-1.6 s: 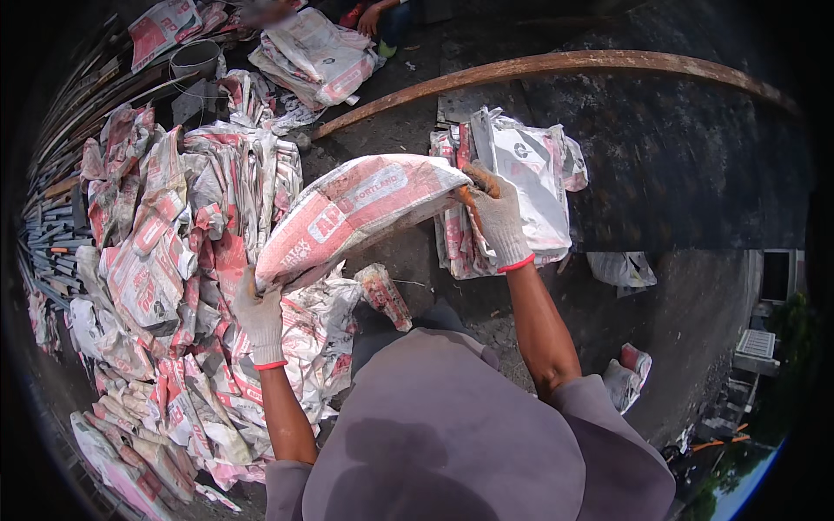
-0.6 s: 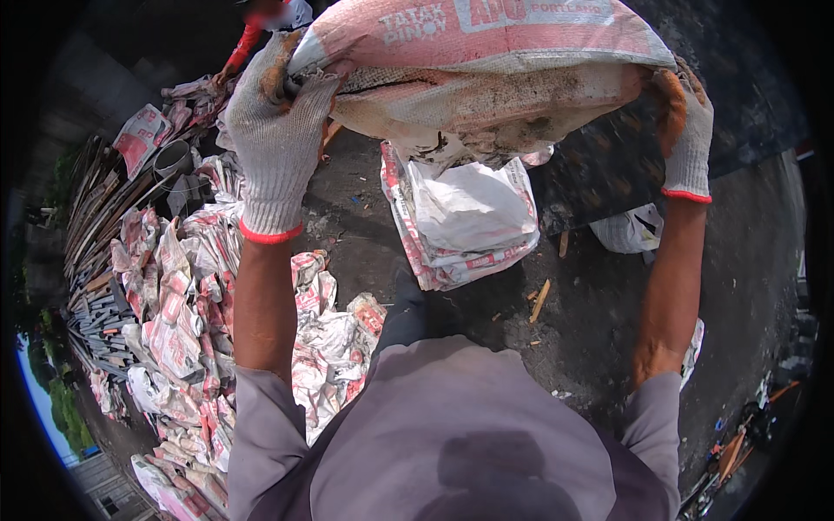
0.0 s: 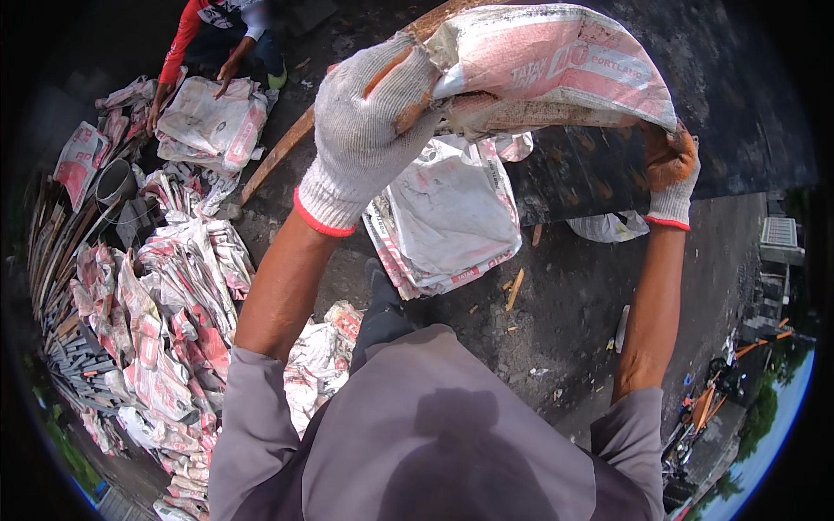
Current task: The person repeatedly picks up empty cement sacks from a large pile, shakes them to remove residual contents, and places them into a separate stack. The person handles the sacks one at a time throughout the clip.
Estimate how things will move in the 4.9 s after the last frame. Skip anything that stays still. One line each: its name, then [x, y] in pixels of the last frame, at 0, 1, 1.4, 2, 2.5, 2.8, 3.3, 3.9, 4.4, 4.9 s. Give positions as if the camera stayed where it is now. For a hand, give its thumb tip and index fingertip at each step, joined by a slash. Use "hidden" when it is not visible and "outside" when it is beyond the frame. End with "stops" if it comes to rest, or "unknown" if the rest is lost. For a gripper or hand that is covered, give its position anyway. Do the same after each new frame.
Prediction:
torn white and red cement sack: [547, 72] [416, 200] [411, 223] [412, 209] [422, 200] [424, 203] [391, 186] [262, 249] [189, 280] [86, 153]
left hand: [427, 108]/[422, 59] [438, 263]/[419, 236] [424, 273]/[400, 255] [434, 278]/[425, 257] [451, 277]/[448, 262] [421, 302]/[412, 290] [338, 396]/[328, 396] [284, 401]/[283, 401] [322, 402]/[330, 400] [291, 377]/[295, 377]
right hand: [673, 132]/[666, 116] [473, 247]/[493, 230] [474, 261]/[489, 245] [503, 245]/[510, 239] [516, 231]/[511, 234] [513, 236]/[511, 236] [450, 214]/[444, 194] [180, 288]/[180, 272] [108, 251]/[112, 254] unknown

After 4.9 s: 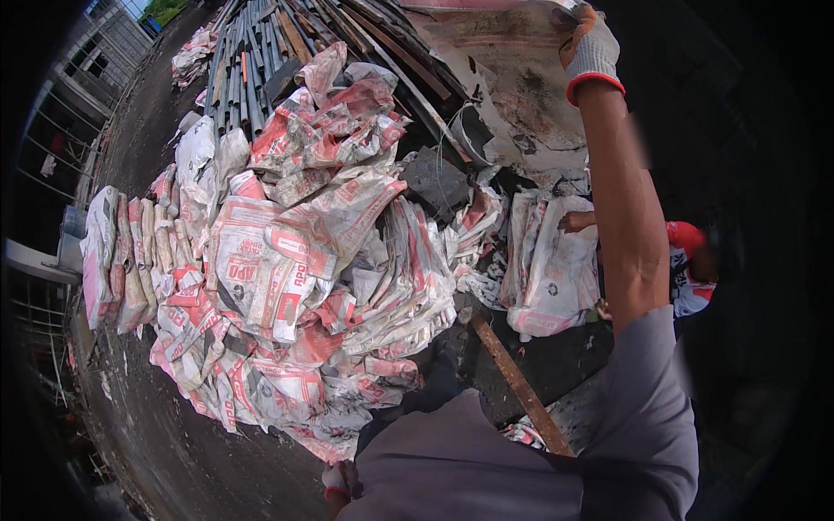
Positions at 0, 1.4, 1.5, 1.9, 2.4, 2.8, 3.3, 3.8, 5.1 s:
torn white and red cement sack: [515, 78] [563, 124] stops
white APO cement sack with red print: [287, 388] [287, 388] [287, 388] [287, 388] [287, 388] [287, 388] [287, 388] [280, 388] outside
left hand: [338, 463]/[337, 461] [298, 442]/[312, 448] [307, 460]/[316, 458] outside [319, 515]/[316, 513] [289, 468]/[289, 466] [254, 406]/[249, 401] [252, 401]/[250, 397] outside
right hand: [576, 15]/[568, 18] [473, 438]/[478, 438] [478, 461]/[484, 463] [464, 447]/[465, 453] [461, 485]/[464, 486] outside outside outside outside

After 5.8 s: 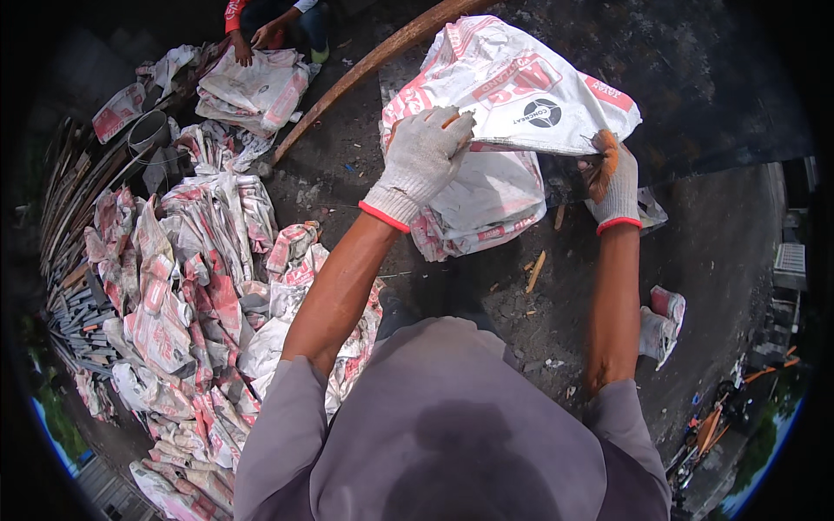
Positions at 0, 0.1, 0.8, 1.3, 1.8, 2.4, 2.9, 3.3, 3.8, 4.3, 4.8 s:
white APO cement sack with red print: [508, 89] [532, 91] [472, 164] [492, 133] stops
crumpled red and white cement sack: [296, 251] [296, 251] [296, 251] [296, 251] [296, 251] [296, 251] [289, 253] [289, 257] [258, 261] [246, 276] [277, 268]
left hand: [463, 145]/[467, 123] [477, 110]/[481, 93] [454, 233]/[446, 224] [387, 338]/[382, 342] [315, 360]/[301, 361] [351, 412]/[349, 417] [361, 375]/[361, 382] [370, 379]/[370, 384] [381, 397]/[378, 399] [295, 384]/[286, 379] [272, 301]/[256, 291]
right hand: [605, 129]/[596, 128] [594, 117]/[585, 119] [517, 224]/[516, 227] [525, 230]/[521, 244] [461, 267]/[465, 271] [333, 243]/[335, 234] [289, 251]/[283, 242] [291, 255]/[292, 251] [257, 258]/[257, 251] [252, 268]/[248, 253] [311, 279]/[306, 261]

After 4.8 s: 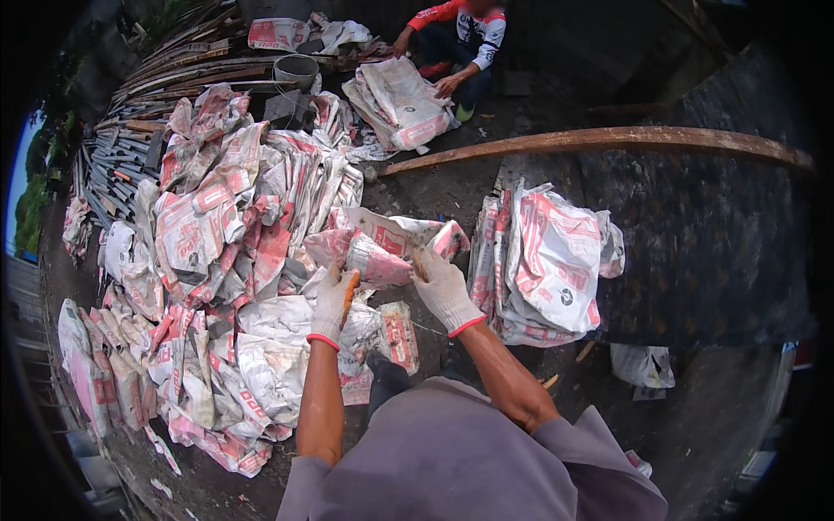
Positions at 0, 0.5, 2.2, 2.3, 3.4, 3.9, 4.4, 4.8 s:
crumpled red and white cement sack: [382, 247] [356, 246] [466, 159] [485, 159] [546, 227] stops
left hand: [354, 271]/[339, 256] [358, 251]/[338, 233] [405, 141]/[396, 135] [432, 135]/[423, 129] [375, 258]/[364, 255] [335, 391]/[313, 402] [272, 425]/[260, 438] [220, 400]/[198, 404]
right hand: [414, 273]/[418, 256] [427, 264]/[436, 236] [540, 191]/[542, 178] [566, 188]/[568, 175] [608, 318]/[617, 314] [510, 250]/[531, 235] [314, 312]/[325, 307] [243, 359]/[248, 355]

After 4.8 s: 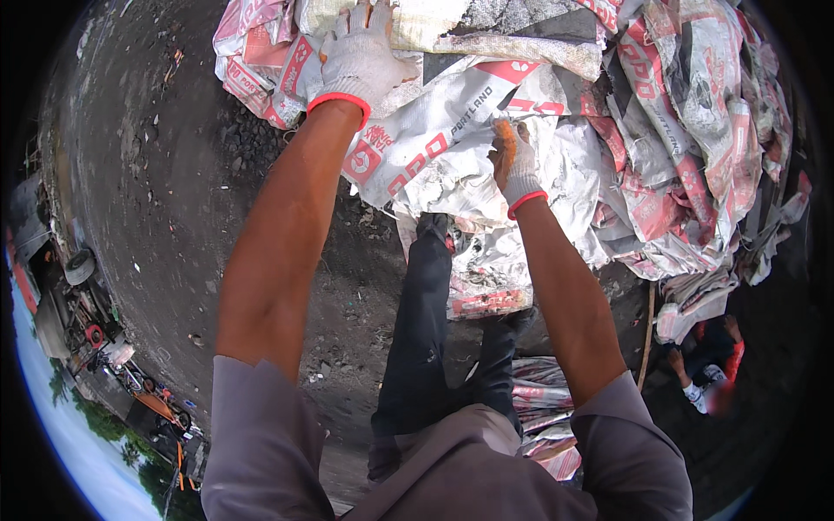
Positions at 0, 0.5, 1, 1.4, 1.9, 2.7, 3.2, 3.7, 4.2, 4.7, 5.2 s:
dirt-stained white cement sack: [437, 23] [463, 20] [501, 60] [642, 196] [686, 328] [651, 332] stops
ripped APO Portland cement sack: [437, 130] [437, 130] [437, 130] [437, 130] [437, 130] [437, 130] [405, 107] [420, 113] [556, 156] [703, 324] [667, 339]
left hand: [403, 63]/outside [435, 94]/[423, 47] [429, 187]/[400, 138] [363, 246]/[367, 234] [517, 297]/[501, 267] [395, 204]/[351, 156] [407, 98]/[369, 43] [446, 135]/[419, 127] [561, 236]/[545, 210] [683, 396]/[682, 374] [627, 349]/[622, 324]
right hand: [507, 121]/[507, 120] [461, 44]/[451, 53] [526, 119]/[525, 105] [659, 266]/[656, 265] [670, 383]/[667, 384] [540, 281]/[562, 266] [486, 137]/[488, 154] [455, 90]/[443, 97] [556, 208]/[553, 203] [688, 363]/[692, 358] [666, 377]/[667, 376]

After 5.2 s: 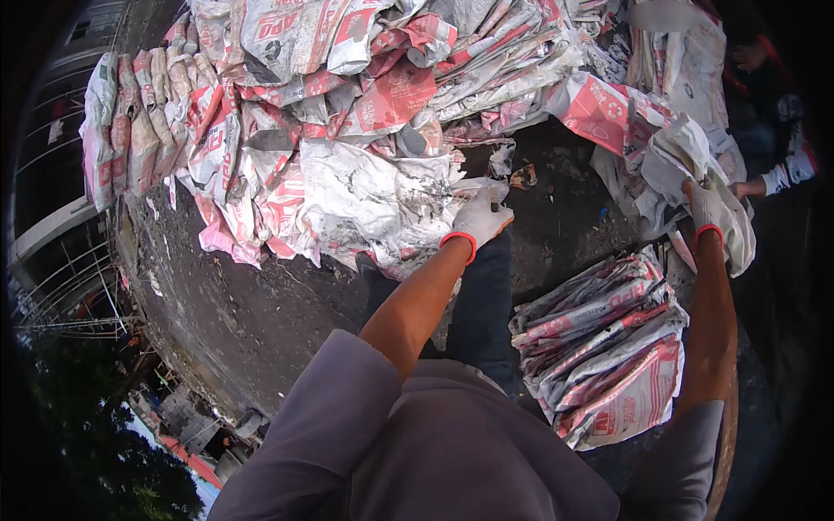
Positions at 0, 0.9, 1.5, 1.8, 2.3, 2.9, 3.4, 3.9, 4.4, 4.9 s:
ripped APO Portland cement sack: [652, 137] [696, 231] stops
bunch of pink and white cement sacks: [235, 221] [235, 221] [287, 206] [288, 199] [260, 211] [323, 71] [628, 138] stops
left hand: [508, 212]/[487, 194] [228, 275]/[244, 283] [249, 246]/[260, 239] [261, 240]/[261, 233] [228, 236]/[228, 229] [336, 152]/[334, 127] [606, 274]/[600, 240] [280, 305]/[282, 304] [286, 362]/[287, 360] [320, 404]/[319, 402]
right hand: [686, 183]/[697, 179] [305, 211]/[329, 219] [271, 209]/[277, 206] [275, 221]/[274, 216] [254, 237]/[247, 226] [415, 200]/[416, 174] [655, 307]/[653, 305] [520, 323]/[540, 318] [349, 318]/[361, 294] [376, 347]/[386, 343]

